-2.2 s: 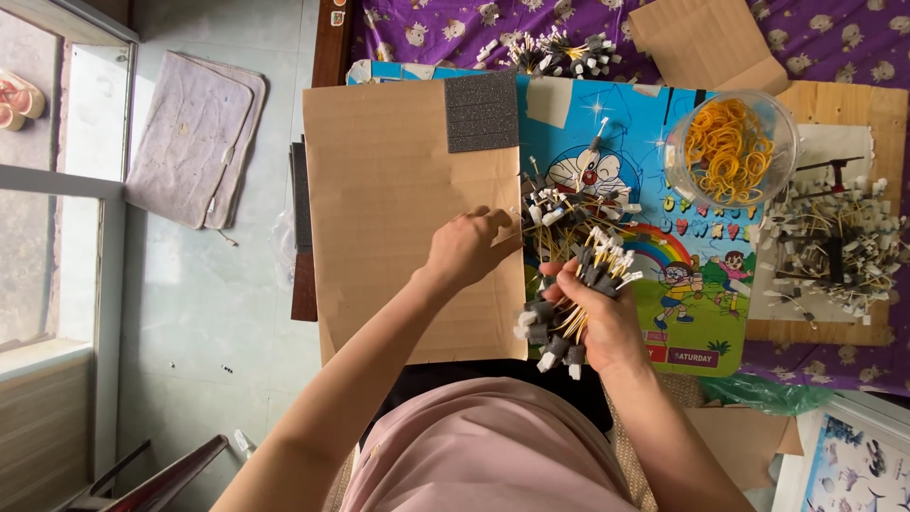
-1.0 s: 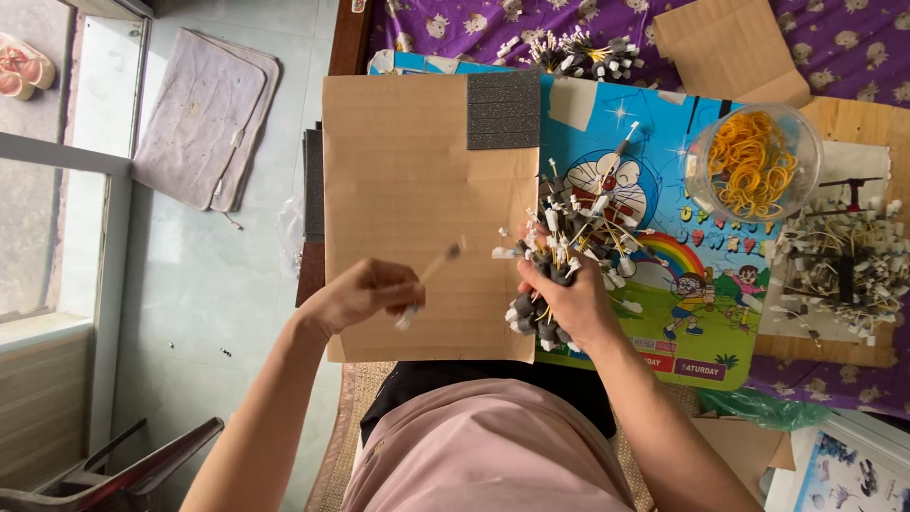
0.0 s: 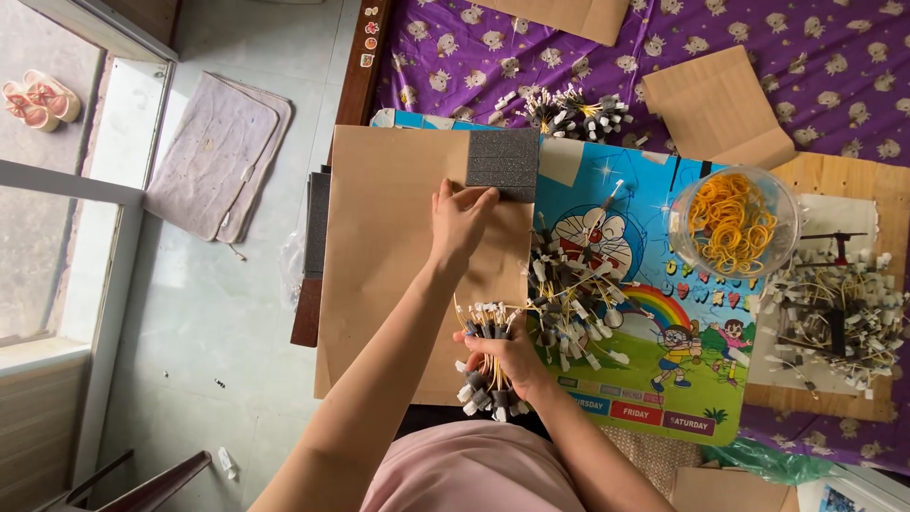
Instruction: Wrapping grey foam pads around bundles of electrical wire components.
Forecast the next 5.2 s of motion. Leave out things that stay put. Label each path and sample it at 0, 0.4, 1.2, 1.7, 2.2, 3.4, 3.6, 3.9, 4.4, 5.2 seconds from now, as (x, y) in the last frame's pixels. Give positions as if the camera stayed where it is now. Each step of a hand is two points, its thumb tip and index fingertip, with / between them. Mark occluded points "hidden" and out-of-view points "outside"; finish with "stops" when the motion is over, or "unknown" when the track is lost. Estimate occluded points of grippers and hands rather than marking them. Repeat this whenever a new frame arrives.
bundle of foam-wrapped yellow wires: (492, 358) (489, 360) (522, 364) (524, 373) (525, 363) (535, 345) (535, 343) (536, 341) (531, 342) (550, 341)
yellow wire with white connectors: hidden hidden (482, 294) (509, 265) (515, 249) (457, 264) (459, 263) (459, 263) (457, 262) (468, 258)
grey foam strip: (502, 195) (601, 129) (447, 318) (455, 303) (446, 295) (482, 310) stops
left hand: (494, 193)/(488, 187) (585, 126)/(604, 139) (443, 304)/(462, 273) (441, 277)/(403, 199) (424, 275)/(434, 279) (487, 306)/(477, 314) (485, 304)/(471, 317) (479, 300)/(476, 309) (482, 300)/(475, 305) (468, 310)/(467, 286)
right hand: (469, 340)/(470, 328) (469, 340)/(467, 327) (494, 351)/(491, 334) (508, 344)/(498, 329) (502, 320)/(487, 302) (509, 317)/(518, 299) (506, 316)/(515, 304) (505, 313)/(516, 302) (502, 315)/(516, 295) (541, 311)/(538, 292)

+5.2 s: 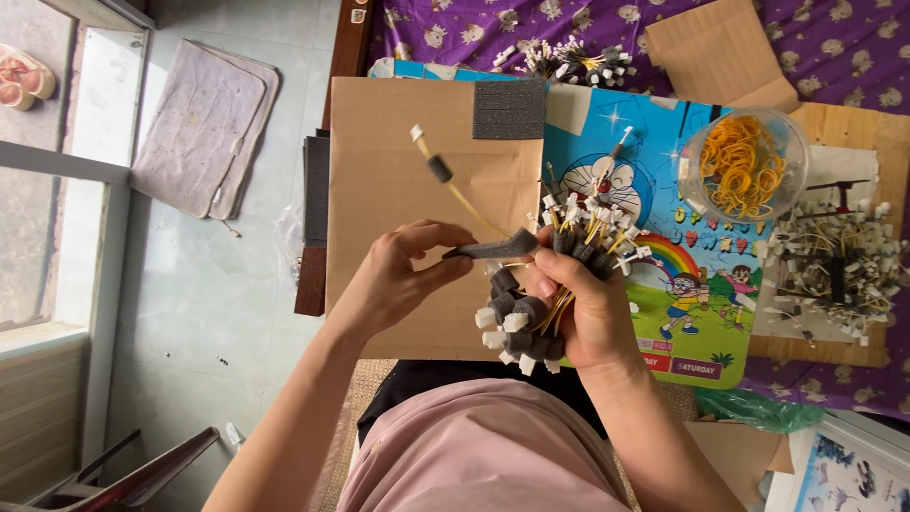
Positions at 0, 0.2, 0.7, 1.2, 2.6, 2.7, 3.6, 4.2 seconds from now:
bundle of foam-wrapped yellow wires: (557, 287) (557, 299) (547, 308) (552, 288) (560, 295) (557, 299) (541, 308) (575, 317)
yellow wire with white connectors: (472, 208) (450, 262) (456, 295) (486, 267) (446, 269) (444, 272) (507, 312) hidden
grey foam strip: (492, 249) (487, 261) (480, 262) (504, 260) (507, 260) (505, 263) (516, 349) hidden
left hand: (474, 261)/(471, 238) (463, 254)/(470, 237) (457, 241)/(472, 222) (493, 293)/(500, 276) (506, 282)/(515, 238) (507, 281)/(513, 243) (512, 359)/(498, 349) (503, 277)/(509, 270)
right hand: (548, 257)/(543, 240) (545, 282)/(533, 265) (522, 291)/(512, 280) (530, 259)/(530, 252) (539, 257)/(535, 245) (540, 259)/(534, 253) (531, 274)/(507, 267) (556, 294)/(555, 283)

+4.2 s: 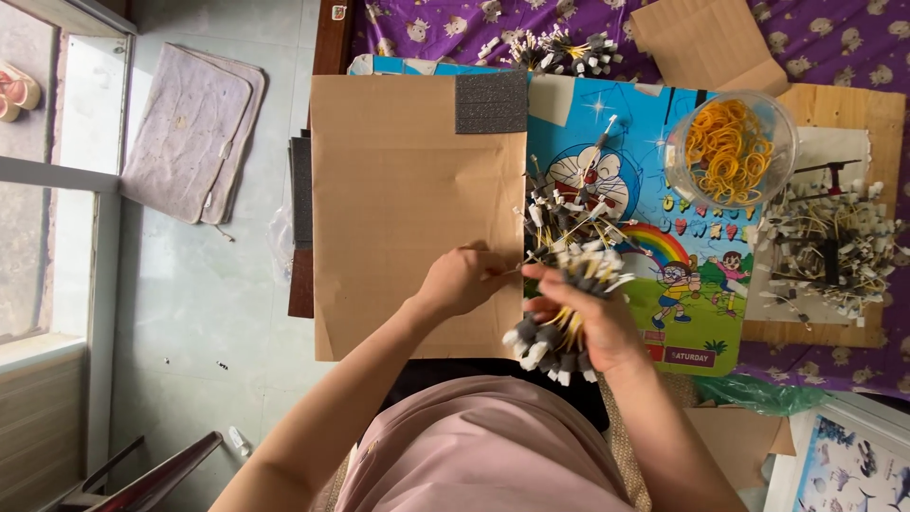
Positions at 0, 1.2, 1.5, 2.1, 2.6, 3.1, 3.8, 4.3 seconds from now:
bundle of foam-wrapped yellow wires: (572, 310) (475, 287) (471, 286) (472, 286) (528, 282) (533, 290) (545, 279) (531, 288)
yellow wire with white connectors: (518, 267) (439, 232) (420, 223) (424, 240) (457, 200) (463, 209) (479, 206) (457, 210)
grey foam strip: (491, 128) (491, 128) (501, 132) (552, 27) (460, 260) (483, 253) (455, 261) (469, 260)
left hand: (500, 273)/(506, 265) (484, 168)/(455, 125) (520, 139)/(493, 132) (530, 22)/(537, 6) (473, 249)/(473, 180) (483, 251)/(482, 193) (469, 248)/(461, 258) (483, 249)/(471, 256)
right hand: (552, 287)/(551, 277) (457, 260)/(455, 264) (454, 263)/(447, 266) (452, 262)/(451, 260) (517, 238)/(490, 237) (520, 245)/(493, 240) (528, 234)/(511, 227) (517, 243)/(493, 238)

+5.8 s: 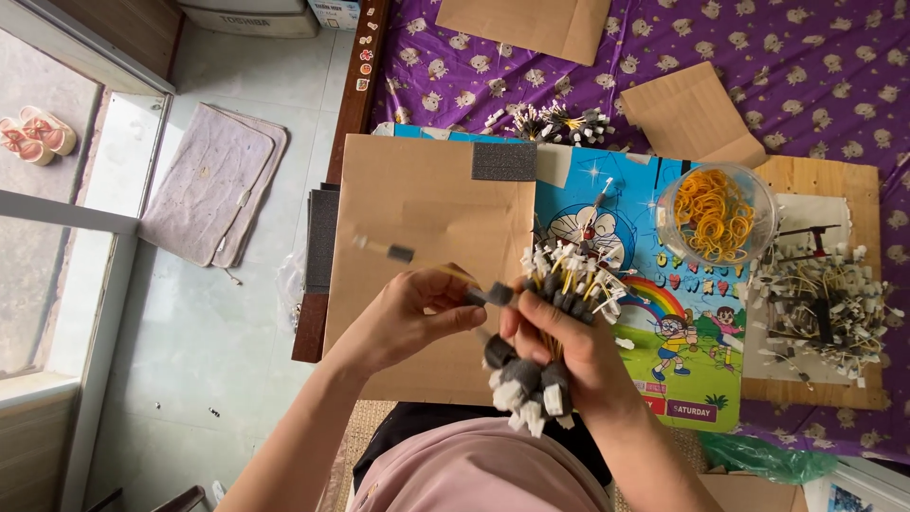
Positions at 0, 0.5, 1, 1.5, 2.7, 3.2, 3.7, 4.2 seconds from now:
bundle of foam-wrapped yellow wires: (552, 338) (591, 362) (625, 339) (601, 337) (601, 331) (588, 321) (594, 314) (581, 300)
yellow wire with white connectors: (438, 267) (481, 301) (516, 294) (555, 286) (512, 253) (505, 253) (512, 247) (499, 236)
grey foam strip: (491, 296) (527, 327) (539, 306) (551, 283) (545, 287) (537, 280) (556, 267) (544, 252)
left hand: (480, 314)/(475, 301) (445, 261)/(453, 251) (458, 241)/(473, 242) (545, 294)/(516, 295) (535, 323)/(545, 309) (518, 295)/(520, 304) unknown
right hand: (529, 300)/(514, 296) (575, 329)/(560, 318) (611, 301)/(604, 291) (576, 311)/(571, 300) (582, 287)/(579, 280) (572, 283)/(566, 277) (581, 270)/(564, 285) (568, 265)/(546, 285)

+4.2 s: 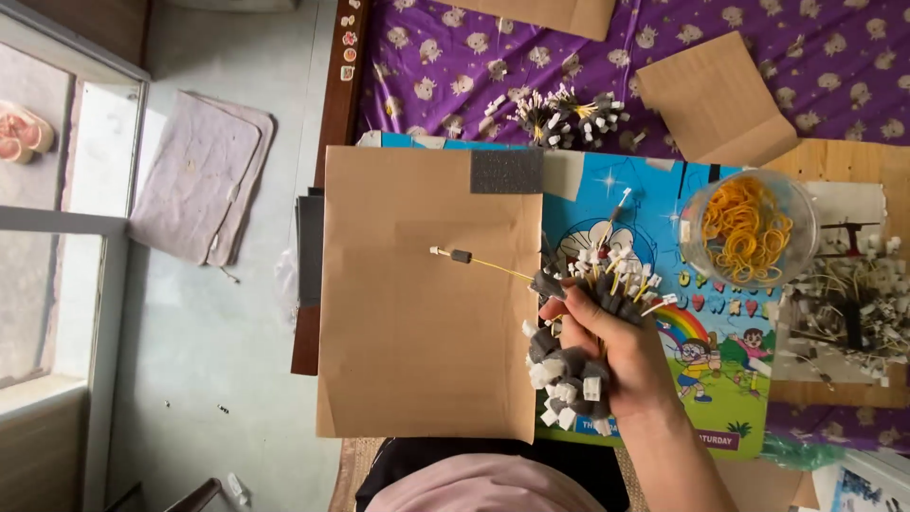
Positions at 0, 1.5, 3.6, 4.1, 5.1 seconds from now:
bundle of foam-wrapped yellow wires: (591, 341) (593, 410) (582, 367) (576, 384) (557, 389)
yellow wire with white connectors: (498, 267) (450, 369) (483, 358) (478, 377) hidden
grey foam strip: (549, 286) (516, 372) (537, 332) (536, 345) hidden
left hand: (455, 445)/(407, 445) (490, 337)/(519, 324) (841, 391)/(903, 326) (471, 377)/(490, 345) (476, 222)/(456, 189)
right hand: (576, 303)/(552, 322) (554, 380)/(543, 368) (564, 318)/(557, 323) (561, 330)/(549, 345) (531, 373)/(532, 364)

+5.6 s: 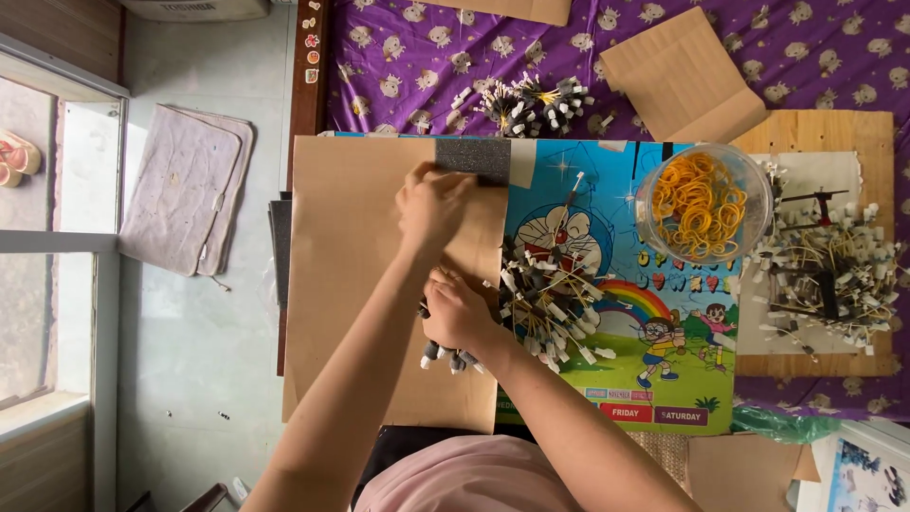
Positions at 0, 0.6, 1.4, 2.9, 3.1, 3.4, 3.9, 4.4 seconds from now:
bundle of foam-wrapped yellow wires: (452, 330) (517, 344) (650, 347) (545, 376) (538, 380) (538, 386) (534, 401) (537, 412)
grey foam strip: (471, 179) (420, 247) (412, 401) (445, 406) (451, 396) (453, 399) (453, 402) (462, 406)
yellow wire with white connectors: hidden hidden (569, 335) (466, 306) (456, 318) (454, 318) (439, 321) (432, 341)
left hand: (475, 183)/(469, 177) (404, 208)/(407, 181) (437, 355)/(450, 309) (470, 360)/(476, 329) (477, 359)/(469, 325) (476, 360)/(463, 324) (461, 381)/(459, 371) (462, 416)/(463, 406)
right hand: (429, 310)/(424, 285) (495, 329)/(479, 296) (605, 337)/(600, 315) (535, 344)/(527, 325) (521, 354)/(516, 334) (517, 358)/(513, 337) (516, 373)/(511, 348) (519, 374)/(513, 359)

